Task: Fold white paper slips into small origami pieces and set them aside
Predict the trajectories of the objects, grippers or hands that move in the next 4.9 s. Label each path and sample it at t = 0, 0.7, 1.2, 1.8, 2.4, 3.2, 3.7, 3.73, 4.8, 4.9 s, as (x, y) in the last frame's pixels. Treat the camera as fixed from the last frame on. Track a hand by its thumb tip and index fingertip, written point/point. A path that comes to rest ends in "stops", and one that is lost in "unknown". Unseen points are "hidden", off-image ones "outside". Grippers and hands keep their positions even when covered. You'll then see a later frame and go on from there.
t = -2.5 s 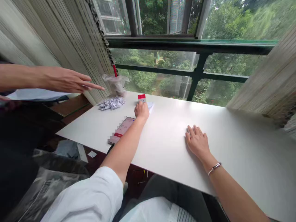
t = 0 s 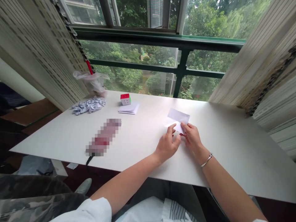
white paper slip: (178, 120) (173, 130) (173, 129) (171, 134) (169, 132) (172, 134) (174, 130) (174, 130) (169, 133) (170, 133)
left hand: (179, 136)/(176, 125) (165, 122)/(168, 123) (171, 125)/(169, 120) (173, 129)/(172, 128) (171, 128)/(169, 129) (171, 129)/(168, 131) (170, 129)/(168, 128) (170, 129)/(168, 128) (171, 129)/(170, 131) (171, 129)/(169, 130)
right hand: (181, 122)/(180, 125) (181, 129)/(180, 126) (179, 126)/(176, 124) (174, 130)/(175, 131) (176, 127)/(177, 131) (178, 126)/(178, 129) (180, 124)/(180, 126) (180, 124)/(180, 126) (175, 129)/(176, 131) (175, 130)/(176, 130)

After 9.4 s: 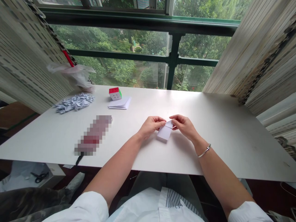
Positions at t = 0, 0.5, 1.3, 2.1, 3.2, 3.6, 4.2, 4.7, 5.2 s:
right hand: (170, 121)/(169, 119) (170, 119)/(172, 120) (168, 124)/(166, 123) (168, 122)/(166, 121) (170, 121)/(170, 122) (170, 120)/(170, 122) (169, 121)/(170, 123) (166, 124)/(166, 125) (168, 124)/(167, 124)

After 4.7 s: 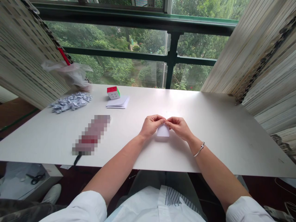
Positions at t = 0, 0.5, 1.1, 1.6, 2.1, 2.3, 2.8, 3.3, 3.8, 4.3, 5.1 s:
white paper slip: (163, 129) (164, 128) (165, 126) (165, 126) (167, 124) (165, 122) (164, 124) stops
left hand: (166, 120)/(166, 121) (165, 121)/(165, 117) (164, 124)/(166, 117) (167, 122)/(166, 116) (167, 121)/(165, 119) (163, 116)/(161, 116) (164, 116)/(161, 117) (165, 117)/(161, 118) (164, 118)/(161, 118) (166, 119)/(162, 119) (167, 121)/(164, 120)
right hand: (165, 123)/(165, 124) (167, 123)/(165, 123) (168, 121)/(166, 120) (167, 121)/(167, 119) (170, 117)/(169, 117) (169, 118)/(169, 117) (167, 121)/(168, 121) (167, 123)/(165, 122) (166, 123)/(166, 121) (166, 122)/(167, 122) (167, 121)/(168, 123)

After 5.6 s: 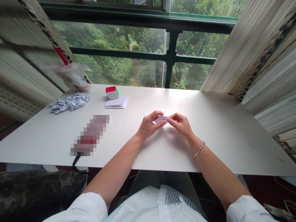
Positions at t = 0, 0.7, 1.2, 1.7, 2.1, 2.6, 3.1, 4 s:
white paper slip: (161, 120) (164, 120) (165, 118) (166, 126) (166, 125) (165, 126) (167, 126) (164, 125)
right hand: (168, 120)/(170, 121) (167, 121)/(169, 121) (167, 122)/(167, 122) (167, 121)/(168, 121) (167, 121)/(168, 121) (166, 121)/(167, 121) (168, 119)/(168, 120) (169, 117)/(169, 115)

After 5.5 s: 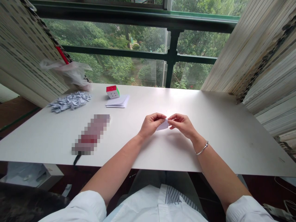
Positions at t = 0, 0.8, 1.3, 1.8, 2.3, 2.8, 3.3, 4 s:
white paper slip: (163, 125) (166, 127) (167, 123) (169, 120) (168, 120) (168, 119) (169, 118) (168, 116)
left hand: (166, 120)/(166, 119) (167, 122)/(168, 118) (165, 118)/(163, 116) (166, 118)/(163, 116) (166, 118)/(164, 114) (166, 118)/(164, 116) (166, 118)/(165, 115) (163, 114)/(162, 113)

